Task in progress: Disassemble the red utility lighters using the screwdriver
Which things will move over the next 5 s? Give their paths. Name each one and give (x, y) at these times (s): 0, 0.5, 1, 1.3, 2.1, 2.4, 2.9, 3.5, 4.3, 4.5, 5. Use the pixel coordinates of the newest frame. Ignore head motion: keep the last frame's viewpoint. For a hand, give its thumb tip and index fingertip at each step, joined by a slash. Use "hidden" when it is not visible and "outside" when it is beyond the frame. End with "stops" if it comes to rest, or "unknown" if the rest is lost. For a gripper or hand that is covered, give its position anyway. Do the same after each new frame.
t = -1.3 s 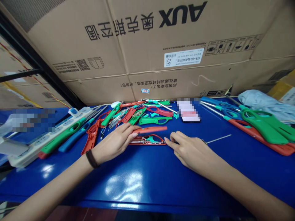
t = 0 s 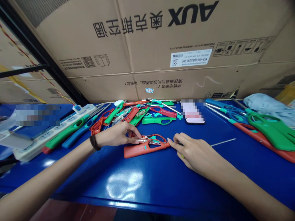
red lighter casing half: (144, 149) (144, 149) (144, 149) (144, 149) (144, 149) (144, 149) (144, 149) (144, 149) (144, 148) (142, 150) (135, 173)
left hand: (142, 142)/(143, 140) (141, 142)/(142, 139) (143, 141)/(143, 140) (142, 140)/(142, 141) (144, 141)/(143, 140) (143, 141)/(143, 140) (142, 142)/(141, 141) (147, 141)/(144, 138) (145, 153)/(145, 143) (142, 158)/(144, 149) (123, 179)/(129, 169)

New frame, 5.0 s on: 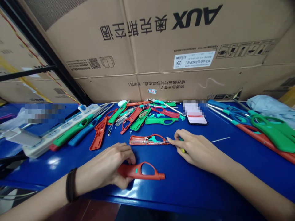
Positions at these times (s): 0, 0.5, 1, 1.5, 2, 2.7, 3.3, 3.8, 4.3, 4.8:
red lighter casing half: (139, 171) (141, 161) (142, 161) (141, 152) (139, 164) (144, 161) (148, 137) (148, 138) stops
screwdriver with yellow and black handle: (207, 143) (207, 143) (207, 143) (207, 143) (198, 152) (202, 155) (196, 131) (197, 132) (197, 133) (197, 135)
left hand: (127, 176)/(133, 167) (134, 157)/(142, 144) (139, 166)/(147, 143) (136, 162)/(143, 148) (128, 170)/(128, 161) (137, 170)/(142, 155) (145, 144)/(145, 135) (144, 147)/(144, 137) (142, 146)/(143, 137) (141, 145)/(144, 136)
right hand: (181, 146)/(168, 141) (181, 146)/(168, 141) (180, 146)/(167, 141) (179, 145)/(167, 138) (164, 169)/(165, 156) (171, 167)/(169, 166) (170, 141)/(168, 139) (169, 140)/(167, 138) (168, 140)/(166, 138) (168, 141)/(169, 143)

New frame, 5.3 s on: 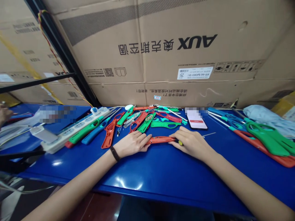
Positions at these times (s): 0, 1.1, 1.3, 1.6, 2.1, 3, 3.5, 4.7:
red lighter casing half: (156, 139) (163, 141) (164, 141) (164, 140) (160, 140) (157, 143) (159, 144) (158, 147)
red lighter body with metal tube: (162, 141) (167, 143) (167, 143) (166, 142) (165, 142) (163, 145) (165, 147) (163, 148)
screwdriver with yellow and black handle: (198, 138) (198, 138) (198, 138) (198, 137) (199, 137) (195, 138) (199, 137) (193, 143)
left hand: (149, 143)/(152, 136) (163, 142)/(158, 142) (164, 146)/(161, 142) (161, 146)/(163, 139) (159, 146)/(161, 138) (158, 148)/(159, 144) (157, 148)/(159, 143) (157, 151)/(163, 147)
right hand: (171, 142)/(171, 139) (170, 144)/(171, 142) (170, 144)/(171, 142) (170, 143)/(171, 142) (171, 142)/(174, 142) (168, 146)/(171, 145) (171, 150)/(168, 138) (167, 151)/(168, 148)

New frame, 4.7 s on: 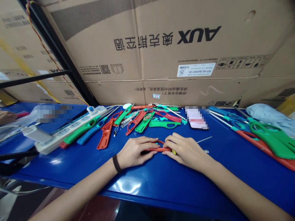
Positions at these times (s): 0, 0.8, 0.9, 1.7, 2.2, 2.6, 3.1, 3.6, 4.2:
screwdriver with yellow and black handle: (193, 144) (194, 142) (195, 141) (192, 145) (198, 150) (198, 153) (205, 154) (201, 148) (199, 144)
left hand: (155, 152)/(160, 148) (157, 151)/(161, 145) (157, 151)/(161, 145) (158, 151)/(161, 144) (157, 151)/(159, 145) (158, 151)/(160, 145) (157, 152)/(160, 146) (151, 153)/(163, 145) (150, 154)/(155, 142)
right hand: (165, 152)/(166, 149) (164, 148)/(168, 147) (164, 147)/(167, 146) (165, 147)/(164, 147) (171, 152)/(164, 149) (170, 152)/(165, 150) (173, 155)/(166, 150) (171, 148)/(166, 147) (168, 147)/(168, 143)

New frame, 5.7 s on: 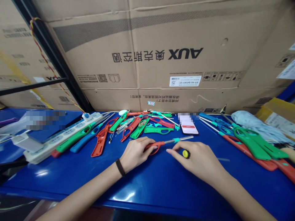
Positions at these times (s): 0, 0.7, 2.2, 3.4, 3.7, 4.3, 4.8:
red lighter casing half: (151, 146) (158, 143) (157, 136) (160, 135) (159, 136) stops
red lighter body with metal tube: (158, 145) (165, 130) (165, 131) (166, 129) (165, 130) (165, 132) (165, 134)
screwdriver with yellow and black handle: (204, 157) (184, 129) (188, 135) stops
left hand: (156, 147)/(157, 145) (171, 134)/(167, 131) (169, 138)/(167, 131) (163, 135)/(164, 124) (162, 137)/(163, 127) (166, 140)/(167, 126) (165, 142)/(166, 128)
right hand: (171, 150)/(174, 153) (167, 122)/(165, 127) (171, 122)/(167, 119) (173, 121)/(174, 125) (172, 122)/(174, 127) (173, 121)/(171, 123) (174, 122)/(170, 113)

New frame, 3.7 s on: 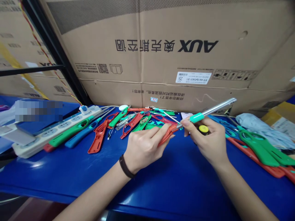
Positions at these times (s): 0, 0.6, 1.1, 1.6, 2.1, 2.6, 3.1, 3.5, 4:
red lighter casing half: (165, 136) (164, 136) (165, 137) (164, 137) (166, 137) (170, 144) (171, 150) (174, 153) (165, 147)
red lighter body with metal tube: (172, 130) (173, 132) (173, 133) (173, 132) (174, 130) (179, 133) (180, 136) (183, 139) (177, 135)
screwdriver with yellow and black handle: (199, 134) (199, 136) (199, 136) (196, 137) (198, 136) (199, 139) (198, 140) (191, 142) (194, 138)
left hand: (168, 136)/(170, 126) (173, 140)/(175, 125) (172, 142)/(174, 127) (171, 140)/(172, 125) (171, 137)/(173, 122) (179, 145)/(177, 124) (177, 147)/(177, 125) (179, 150)/(180, 130) (175, 146)/(180, 137)
right hand: (182, 120)/(183, 126) (183, 120)/(179, 122) (186, 121)/(179, 111) (182, 123)/(178, 120) (184, 125)/(180, 121) (188, 126)/(190, 121) (193, 131)/(193, 124) (194, 133)/(195, 127) (185, 126)/(183, 118)

